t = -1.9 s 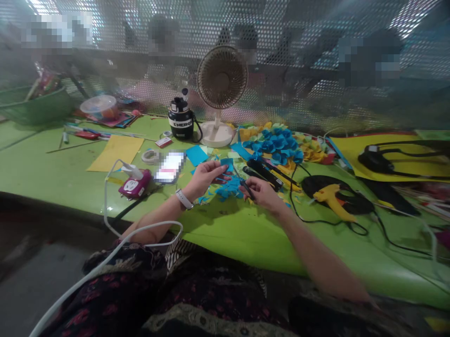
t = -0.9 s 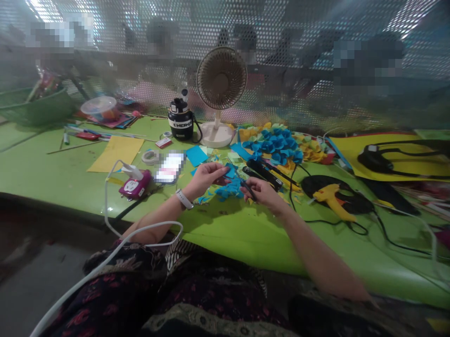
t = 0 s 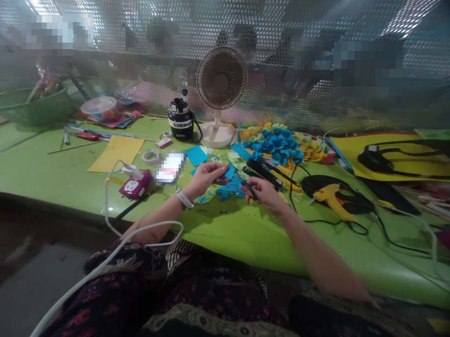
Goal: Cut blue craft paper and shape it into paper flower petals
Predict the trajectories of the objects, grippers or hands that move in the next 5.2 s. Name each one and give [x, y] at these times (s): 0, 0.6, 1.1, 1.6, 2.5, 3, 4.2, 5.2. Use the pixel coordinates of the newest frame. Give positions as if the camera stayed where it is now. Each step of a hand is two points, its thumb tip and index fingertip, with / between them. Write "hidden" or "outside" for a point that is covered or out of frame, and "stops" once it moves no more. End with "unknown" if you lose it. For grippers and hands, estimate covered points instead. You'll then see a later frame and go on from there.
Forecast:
black-handled scissors: [245, 184] [245, 182] [242, 185] [240, 188] [241, 191] [235, 194] stops
small folded blue paper petals: [230, 171] [227, 169] [228, 167] [227, 169] [222, 167] [232, 175] [222, 166] [222, 167]
left hand: [231, 168]/[226, 171] [228, 164]/[223, 167] [221, 163]/[221, 163] [223, 169]/[224, 167] [227, 170]/[225, 151] [235, 178]/[234, 155] [223, 165]/[223, 158] [224, 167]/[223, 160]
right hand: [238, 187]/[246, 191] [238, 186]/[248, 189] [240, 190]/[247, 191] [241, 193]/[246, 191] [244, 196]/[247, 192] [235, 185]/[239, 190] [224, 193]/[231, 195] [226, 194]/[231, 194]

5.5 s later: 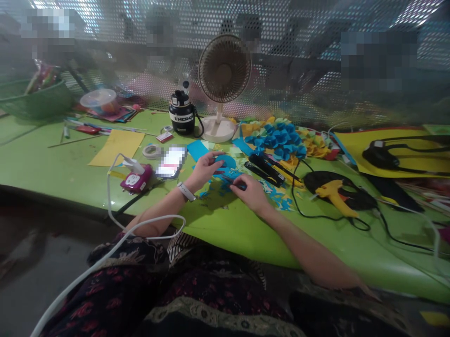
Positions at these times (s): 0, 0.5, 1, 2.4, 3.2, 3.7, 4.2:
small folded blue paper petals: [224, 161] [224, 162] [225, 163] [240, 172] [242, 177] stops
left hand: [225, 162]/[225, 154] [225, 162]/[225, 155] [226, 163]/[226, 156] [239, 175]/[237, 167] [238, 178]/[236, 174] stops
right hand: [230, 185]/[233, 187] [230, 189]/[235, 188] [236, 184]/[238, 183] [245, 172]/[252, 181] [245, 175]/[254, 185] stops

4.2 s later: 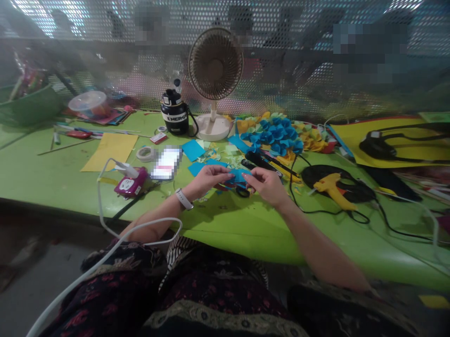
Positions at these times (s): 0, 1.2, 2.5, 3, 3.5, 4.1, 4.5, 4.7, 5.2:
small folded blue paper petals: [238, 175] [224, 161] [224, 168] [227, 177] [230, 183] stops
black stapler: [260, 163] [260, 163] [249, 191] [248, 191] [250, 191] [251, 193] [246, 192] stops
left hand: [234, 176]/[231, 175] [223, 163]/[217, 164] [222, 167]/[216, 168] [226, 176]/[221, 175] [234, 187]/[227, 187] [233, 190]/[226, 187] stops
right hand: [240, 175]/[249, 183] [238, 191]/[240, 187] [254, 194]/[251, 183] [250, 193]/[246, 183] [251, 194]/[246, 183] [231, 165]/[234, 170] [222, 167]/[225, 166] stops

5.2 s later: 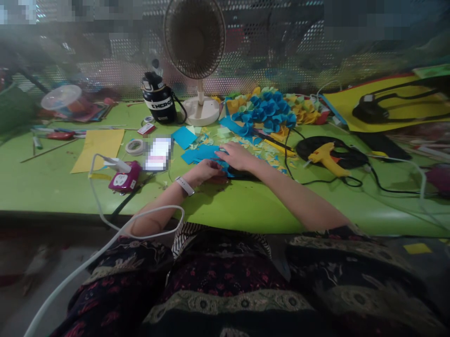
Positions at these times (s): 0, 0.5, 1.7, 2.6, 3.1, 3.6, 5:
left hand: [228, 174]/[221, 170] [229, 174]/[221, 171] [229, 175]/[222, 171] [229, 174]/[222, 171] [228, 174]/[222, 171] [228, 174]/[221, 171] [261, 160]/[251, 166]

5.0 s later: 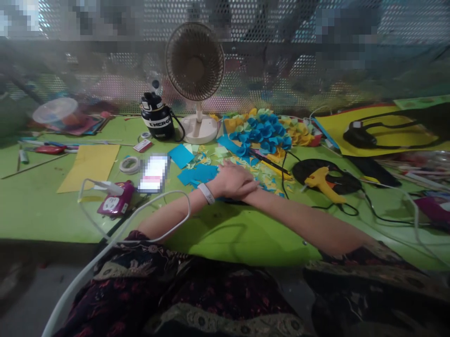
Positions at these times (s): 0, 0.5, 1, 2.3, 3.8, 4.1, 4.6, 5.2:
black stapler: [234, 201] [231, 197] hidden [247, 163] [255, 167] stops
left hand: [258, 184]/[248, 188] [256, 186]/[247, 190] [241, 177]/[246, 173] [221, 181]/[222, 174] [220, 178]/[221, 167] [221, 178]/[222, 167] [221, 175]/[219, 171] [225, 179]/[223, 183]

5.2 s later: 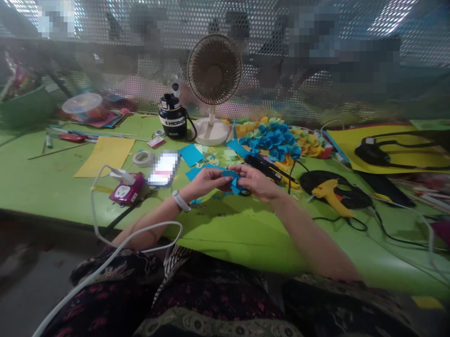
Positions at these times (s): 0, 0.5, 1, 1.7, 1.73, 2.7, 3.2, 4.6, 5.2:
small folded blue paper petals: [233, 182] [232, 183] [232, 180] [231, 171] stops
left hand: [233, 179]/[230, 184] [236, 183]/[225, 189] [236, 185]/[222, 191] [228, 175]/[229, 166] [227, 173]/[229, 166] [227, 174]/[230, 163] [227, 176]/[226, 168] [228, 173]/[228, 158] [227, 173]/[227, 157]
right hand: [233, 184]/[228, 172] [232, 185]/[226, 179] [237, 175]/[232, 172] [237, 168]/[239, 171] [237, 168]/[239, 171] [236, 172]/[238, 161] [236, 173]/[230, 171] stops

